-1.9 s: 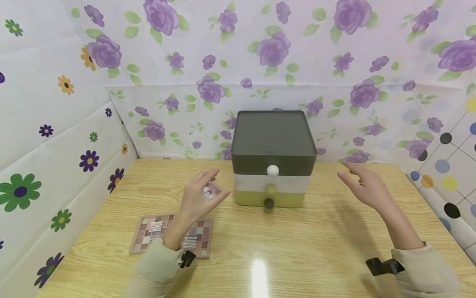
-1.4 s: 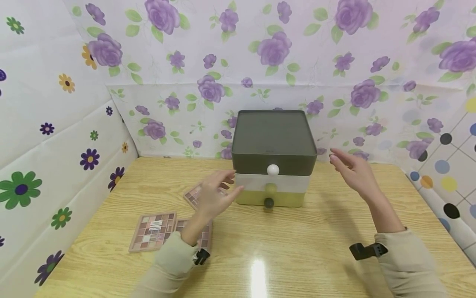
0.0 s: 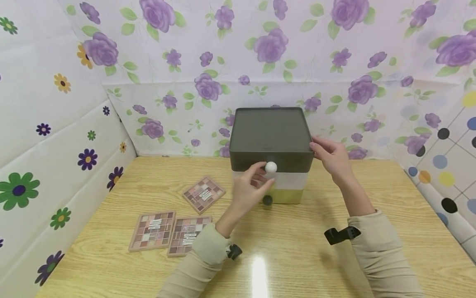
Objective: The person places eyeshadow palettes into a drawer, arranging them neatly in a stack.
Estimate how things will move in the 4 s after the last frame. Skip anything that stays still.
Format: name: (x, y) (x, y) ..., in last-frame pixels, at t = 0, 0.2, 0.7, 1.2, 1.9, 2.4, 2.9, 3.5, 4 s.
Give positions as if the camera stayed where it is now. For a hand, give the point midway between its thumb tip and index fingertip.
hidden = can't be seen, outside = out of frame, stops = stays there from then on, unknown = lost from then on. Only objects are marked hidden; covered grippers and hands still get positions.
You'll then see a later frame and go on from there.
dark green drawer with white knob: (271, 161) (271, 161) (271, 161) (271, 164) (272, 168) (271, 169) (271, 169) (272, 172) (272, 176)
left hand: (267, 172) (269, 170) (270, 168) (270, 171) (270, 175) (270, 176) (270, 177) (270, 182) (270, 188)
right hand: (307, 140) (307, 140) (307, 141) (307, 141) (306, 140) (302, 149) stops

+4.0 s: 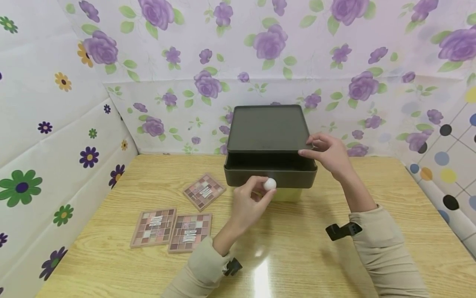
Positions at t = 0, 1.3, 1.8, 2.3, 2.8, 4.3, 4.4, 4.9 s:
dark green drawer with white knob: (271, 173) (271, 178) (271, 179) (271, 181) (272, 184) stops
left hand: (268, 185) (269, 197) (269, 203) (268, 207) (269, 213) (229, 223) (224, 223) (211, 219)

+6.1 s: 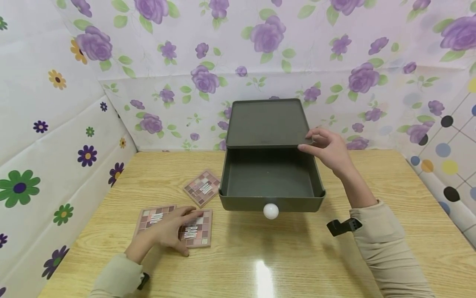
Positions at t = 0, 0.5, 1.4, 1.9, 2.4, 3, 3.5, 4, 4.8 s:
pink eyeshadow palette: (192, 228) (194, 228) (196, 214) (195, 201) (190, 186) (187, 172) (195, 163) (217, 163) (255, 166)
left hand: (196, 228) (197, 227) (198, 212) (195, 201) (190, 187) (186, 174) (195, 166) (215, 167) (250, 170)

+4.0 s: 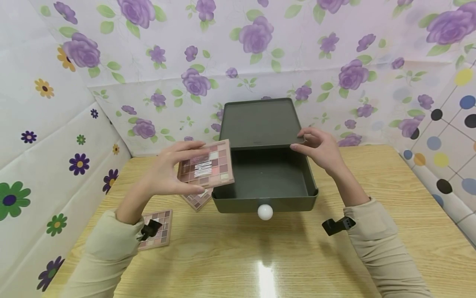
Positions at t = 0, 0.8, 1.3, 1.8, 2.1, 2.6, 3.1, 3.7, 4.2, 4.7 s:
pink eyeshadow palette: (206, 167) (245, 168) (262, 173) (267, 179) (268, 182) (272, 184) (272, 184) (270, 184) (282, 183) (282, 183)
left hand: (206, 170) (242, 172) (256, 176) (264, 180) (265, 182) (265, 182) (258, 177) (250, 183) (260, 183) (258, 178)

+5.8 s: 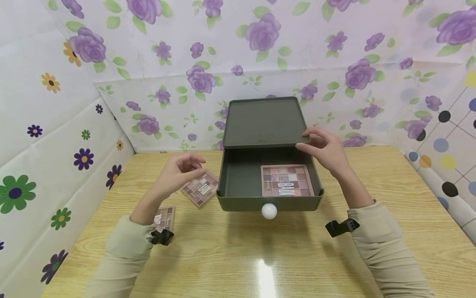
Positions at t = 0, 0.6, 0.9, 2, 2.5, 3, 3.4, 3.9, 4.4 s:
left hand: (203, 167) (200, 174) (200, 173) (203, 179) (202, 179) (198, 176) (195, 175) (193, 173) (189, 170)

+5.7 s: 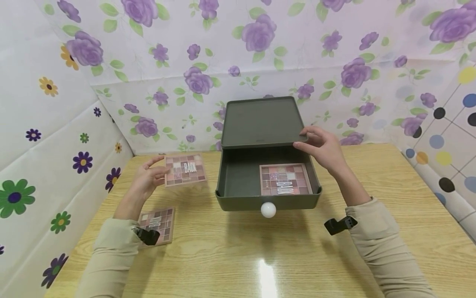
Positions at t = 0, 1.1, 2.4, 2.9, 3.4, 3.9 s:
pink eyeshadow palette: (185, 170) (176, 152) (221, 161) (241, 167) (255, 171) (269, 174)
left hand: (167, 161) (156, 141) (198, 147) (217, 151) (233, 153) (248, 156)

